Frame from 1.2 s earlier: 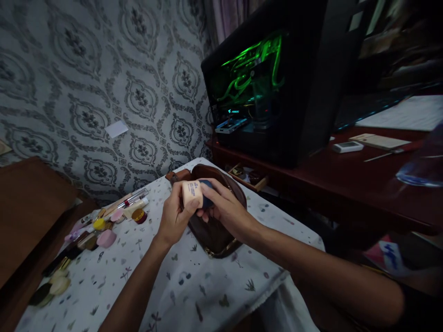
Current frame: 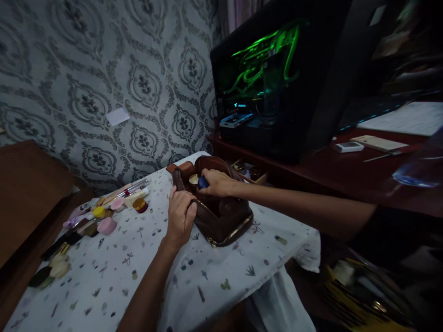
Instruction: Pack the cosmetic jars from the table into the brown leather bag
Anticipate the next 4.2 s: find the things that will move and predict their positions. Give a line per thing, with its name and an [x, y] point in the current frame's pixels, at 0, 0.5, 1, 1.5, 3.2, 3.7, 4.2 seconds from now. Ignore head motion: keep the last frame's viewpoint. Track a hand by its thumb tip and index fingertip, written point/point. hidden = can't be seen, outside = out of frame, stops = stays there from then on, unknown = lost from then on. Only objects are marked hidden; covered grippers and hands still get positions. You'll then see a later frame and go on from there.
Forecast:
left hand: [193, 201]/[199, 204] [193, 201]/[199, 205] [194, 201]/[199, 205] [195, 200]/[201, 203] [185, 206]/[184, 192] unknown
right hand: [200, 192]/[202, 178] [197, 193]/[201, 184] [198, 191]/[202, 186] [199, 191]/[202, 184] [180, 237]/[174, 242] unknown

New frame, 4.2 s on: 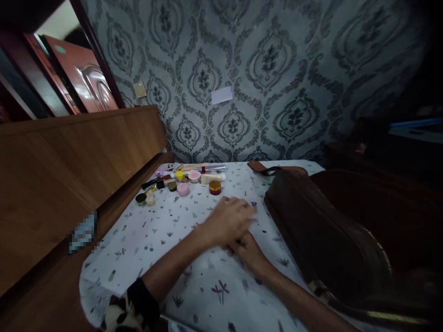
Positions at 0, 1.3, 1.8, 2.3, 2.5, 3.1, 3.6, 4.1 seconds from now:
flat clear jar with pink top: [195, 176] [195, 176] [198, 176] [198, 186] [198, 190] [204, 191] [208, 197] [216, 215]
left hand: [247, 219]/[251, 214] [201, 179]/[198, 173] [199, 180]/[197, 174] [199, 183]/[196, 178] [198, 184]/[195, 180] [208, 193]/[205, 186] [210, 204]/[210, 191] [206, 189]/[213, 194]
right hand: [221, 232]/[218, 239] [225, 238]/[221, 241] [225, 239]/[220, 241] [226, 240]/[220, 241] [226, 240]/[219, 241] [218, 253]/[209, 243] [218, 252]/[209, 244] [236, 220]/[231, 217]

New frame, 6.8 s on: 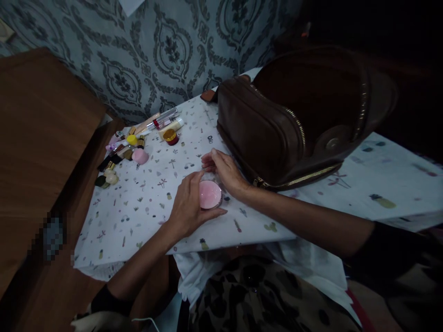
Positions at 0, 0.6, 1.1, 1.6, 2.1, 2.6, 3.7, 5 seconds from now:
flat clear jar with pink top: [210, 195] [206, 194] [197, 200] [203, 199] [208, 177] [209, 162] [289, 65] hidden
left hand: [226, 211]/[207, 171] [203, 191]/[199, 172] [169, 164]/[182, 165] [170, 162]/[188, 167] [207, 168]/[204, 159] [218, 165]/[208, 132] [281, 150]/[302, 113] [275, 155]/[295, 118]
right hand: [210, 145]/[203, 160] [203, 149]/[196, 163] [200, 193]/[194, 183] [200, 215]/[196, 189] [215, 155]/[199, 176] [227, 128]/[206, 155] [301, 78]/[282, 62] [258, 93]/[252, 94]

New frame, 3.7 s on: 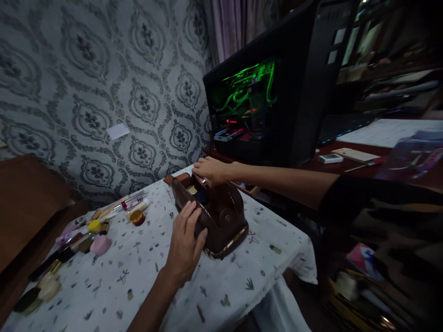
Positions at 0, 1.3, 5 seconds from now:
flat clear jar with pink top: [201, 178] hidden [200, 187]
right hand: [208, 183]/[198, 176] [196, 184]/[194, 183] [213, 204]/[212, 204]

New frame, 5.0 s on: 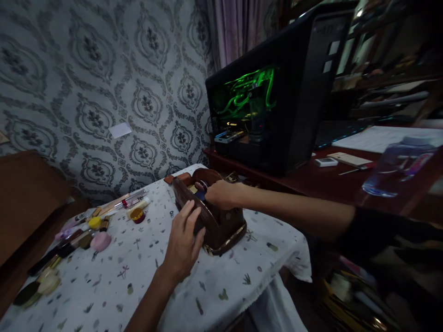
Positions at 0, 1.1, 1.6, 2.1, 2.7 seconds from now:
right hand: [213, 202]/[212, 203] [154, 269]/[155, 269] [149, 263]/[149, 263] [153, 260]/[149, 263] [151, 258]/[150, 267]

